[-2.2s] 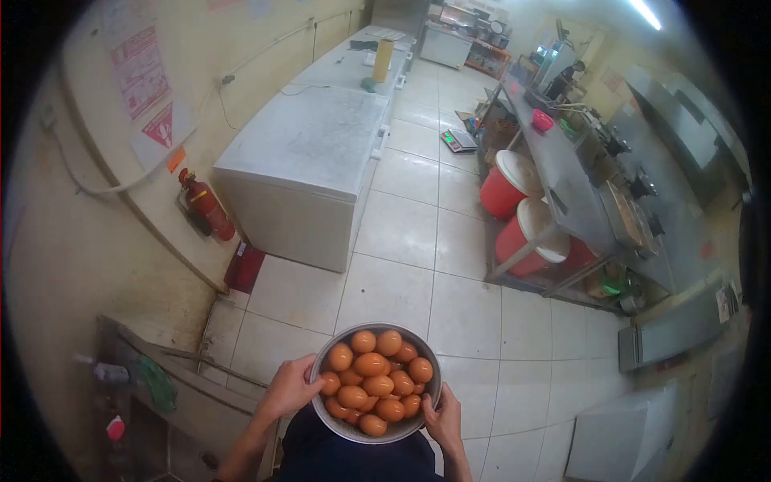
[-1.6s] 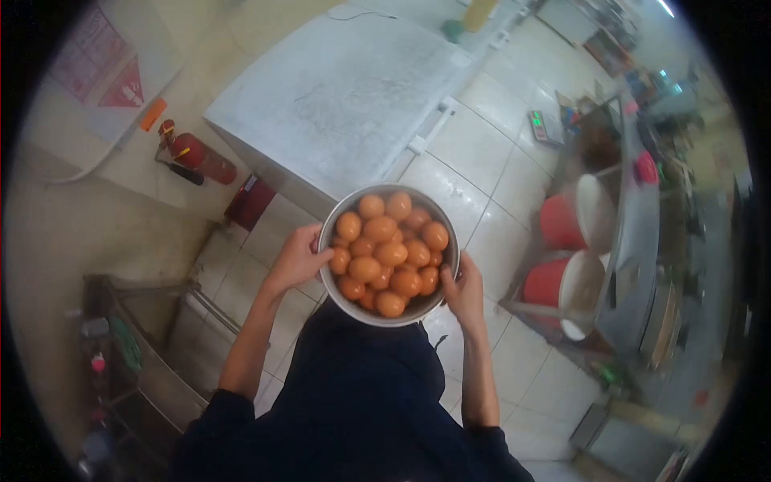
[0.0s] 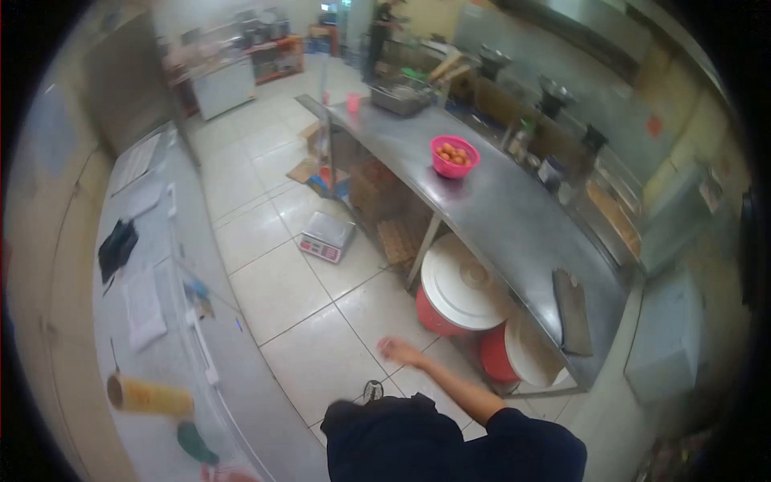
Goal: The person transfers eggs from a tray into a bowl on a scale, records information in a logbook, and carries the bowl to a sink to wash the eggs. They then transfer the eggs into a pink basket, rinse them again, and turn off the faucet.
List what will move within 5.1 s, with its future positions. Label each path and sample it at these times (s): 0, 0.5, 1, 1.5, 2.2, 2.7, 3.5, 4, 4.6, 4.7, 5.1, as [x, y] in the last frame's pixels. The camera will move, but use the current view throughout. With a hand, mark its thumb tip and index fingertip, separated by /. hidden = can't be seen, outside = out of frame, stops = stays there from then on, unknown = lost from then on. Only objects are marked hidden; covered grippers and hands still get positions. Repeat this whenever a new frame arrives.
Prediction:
pink basket of eggs: [454, 157] [454, 157] [452, 156] [510, 232] [585, 481] hidden hidden hidden hidden hidden hidden
left hand: [218, 447]/[205, 448] [435, 168]/[428, 175] [450, 165]/[451, 165] [489, 229]/[490, 231] [594, 456]/[588, 462] unknown
right hand: [380, 350]/[378, 349] [455, 326]/[451, 327] [382, 357]/[377, 356] [444, 405]/[439, 405] outside unknown

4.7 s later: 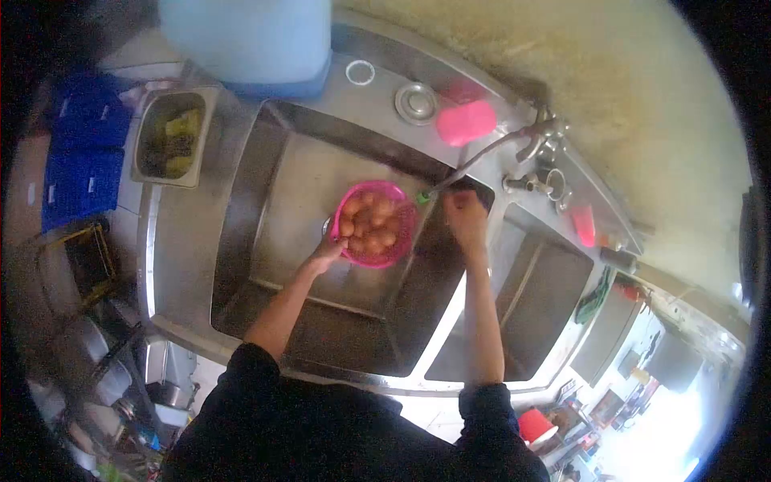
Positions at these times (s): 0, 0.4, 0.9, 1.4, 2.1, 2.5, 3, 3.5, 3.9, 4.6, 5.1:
left hand: [351, 237]/[344, 219] [352, 227]/[349, 215] [357, 222]/[350, 211] [374, 231]/[356, 225] [381, 235]/[383, 211] [381, 209]/[381, 190] [379, 248]/[376, 229] [371, 233]/[371, 228] [368, 239]/[368, 234] [376, 238]/[375, 229] [402, 230]/[397, 211]
right hand: [451, 193]/[458, 198] [421, 179]/[427, 182] [429, 187]/[432, 187] [429, 197]/[431, 195] [425, 192]/[426, 198] [422, 183]/[423, 178] [433, 196]/[436, 194] [430, 196]/[430, 195] [414, 184]/[411, 181] [429, 199]/[428, 194] [426, 198]/[427, 193]

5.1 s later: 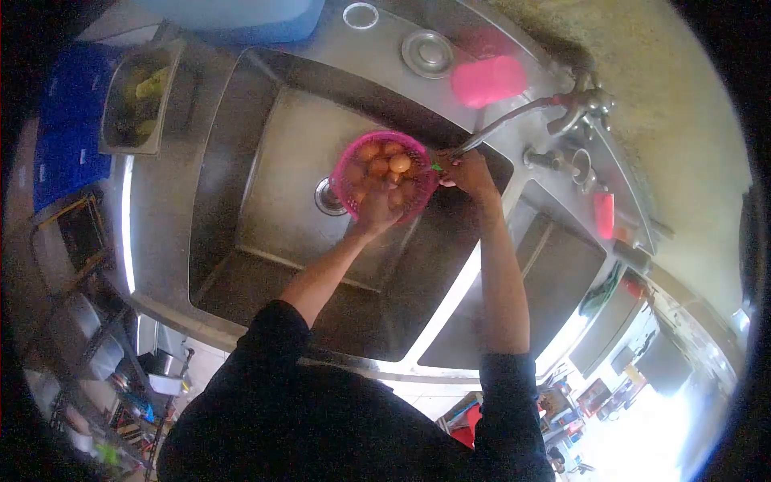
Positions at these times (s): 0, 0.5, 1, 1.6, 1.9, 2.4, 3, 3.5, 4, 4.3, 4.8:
metal faucet handle: [596, 104] [596, 104] [596, 104] [596, 104] [596, 104] [592, 104] [585, 100] [582, 94] [589, 105] stops
left hand: [402, 200]/[398, 177] [378, 207]/[381, 182] [404, 187]/[404, 174] [366, 214]/[339, 189] [367, 193]/[352, 168] [309, 247]/[309, 237] [271, 313]/[269, 306] [278, 313]/[270, 305] [274, 312]/[268, 306] [279, 303]/[277, 296] [266, 299]/[267, 292]
right hand: [432, 165]/[434, 159] [419, 148]/[418, 140] [416, 158]/[416, 149] [478, 179]/[472, 177] [603, 134]/[596, 112] [610, 125]/[577, 112] [556, 87]/[594, 118] [548, 85]/[588, 105] [561, 107]/[582, 116] [452, 199]/[446, 199] [397, 205]/[393, 195]

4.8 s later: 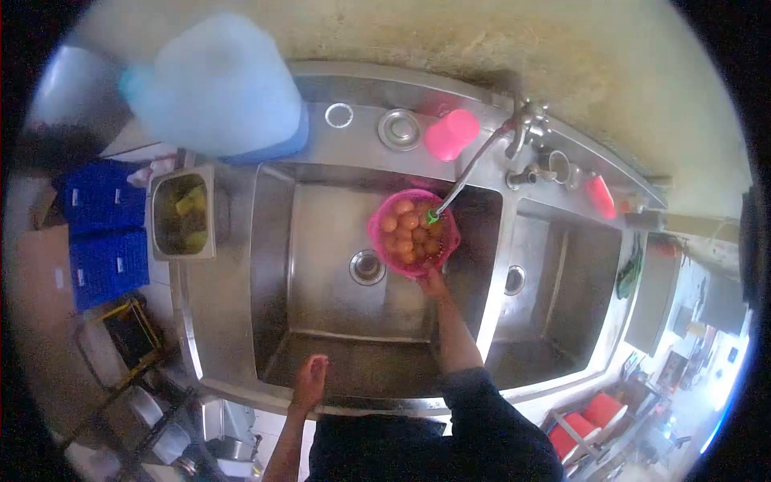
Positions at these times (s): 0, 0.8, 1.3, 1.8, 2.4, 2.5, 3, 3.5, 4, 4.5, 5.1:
pink basket of eggs: [413, 233] [446, 394] [489, 435] [494, 435] [558, 449] [565, 448] [610, 378] [619, 343] stops
metal faucet handle: [532, 117] [526, 103] [522, 94] [522, 99] [523, 106] [523, 106] [523, 106] [523, 106] [524, 93] stops
left hand: [326, 363]/[326, 357] [552, 154]/[560, 130] [527, 116]/[527, 104] [480, 81]/[491, 56] [433, 385]/[429, 379] [413, 395]/[406, 395] [495, 449]/[497, 446] [497, 329]/[478, 314] [532, 113]/[524, 77] stops
right hand: [421, 261]/[415, 253] [454, 428]/[451, 414] [462, 461]/[466, 449] [478, 463]/[483, 452] [544, 466]/[548, 455] [550, 465]/[553, 454] [600, 398]/[599, 386] [612, 360]/[607, 350] [600, 363]/[600, 354] [605, 363]/[601, 356] [600, 365]/[607, 359]

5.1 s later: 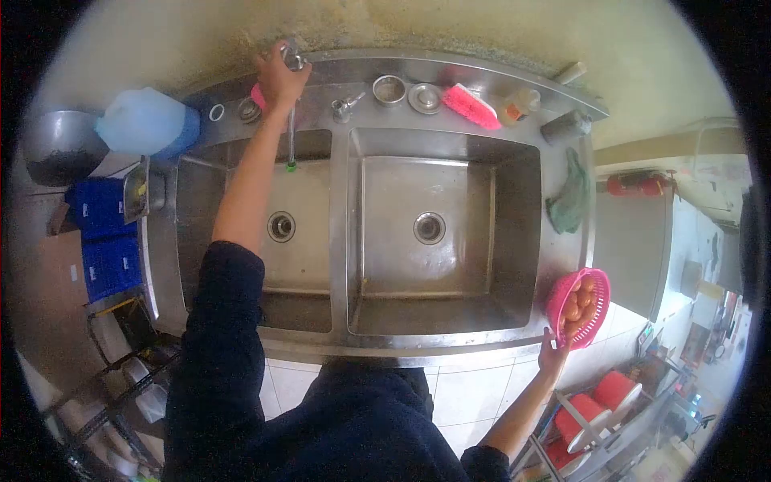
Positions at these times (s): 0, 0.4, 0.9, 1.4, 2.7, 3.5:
metal faucet handle: [292, 57] [292, 59] [292, 64] [294, 63] [296, 60] [313, 69]
left hand: [309, 63]/[284, 42] [306, 67]/[297, 45] [305, 70]/[303, 59] [307, 68]/[304, 56] [308, 64]/[305, 61] [326, 64]/[324, 40]
right hand: [551, 333]/[565, 325] [554, 351]/[557, 348] [535, 392]/[535, 394] [519, 413]/[513, 412] [431, 405]/[430, 402] [434, 399]/[435, 397]

